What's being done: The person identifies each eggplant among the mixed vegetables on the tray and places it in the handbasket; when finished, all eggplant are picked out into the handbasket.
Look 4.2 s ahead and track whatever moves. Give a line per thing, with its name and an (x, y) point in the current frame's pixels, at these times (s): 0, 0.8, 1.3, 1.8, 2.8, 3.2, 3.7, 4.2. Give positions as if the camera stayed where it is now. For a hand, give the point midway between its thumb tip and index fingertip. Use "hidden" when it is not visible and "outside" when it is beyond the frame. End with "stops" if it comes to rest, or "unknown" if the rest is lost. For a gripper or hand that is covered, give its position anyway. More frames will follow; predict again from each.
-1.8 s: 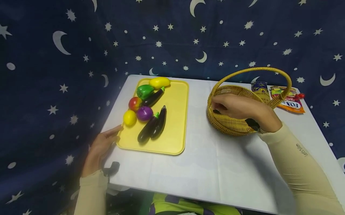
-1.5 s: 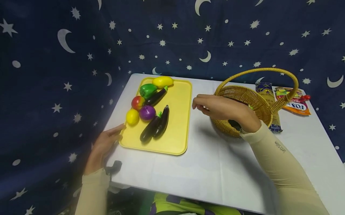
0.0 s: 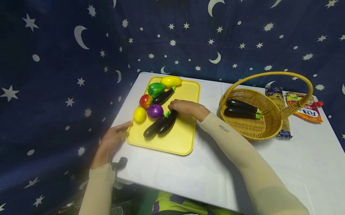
dark eggplant with a purplish stem: (169, 122) (171, 124) (174, 123) (179, 124) (195, 120) (212, 115) (246, 111) (243, 111)
right hand: (175, 113) (183, 114) (186, 116) (190, 115) (203, 113) (226, 109) (264, 103) (255, 106)

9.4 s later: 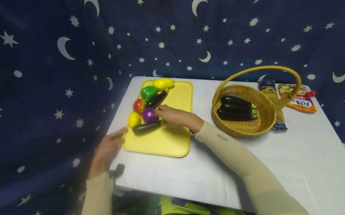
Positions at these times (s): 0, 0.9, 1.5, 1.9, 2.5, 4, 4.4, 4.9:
dark eggplant with a green stem: (148, 127) (148, 127) (150, 127) (156, 125) (173, 120) (238, 118) stops
right hand: (159, 122) (159, 123) (163, 125) (171, 123) (192, 121) (257, 116) (254, 118) (248, 117)

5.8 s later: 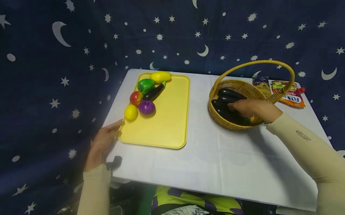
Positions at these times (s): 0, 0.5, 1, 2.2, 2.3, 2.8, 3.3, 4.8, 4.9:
dark eggplant with a green stem: (155, 92) (155, 92) (155, 92) (152, 93) (153, 93) (155, 95) (164, 95) (237, 94) (237, 90)
right hand: (236, 113) (228, 106) (184, 103) (160, 90) (161, 89) (165, 90) (174, 89) (253, 88) (253, 85)

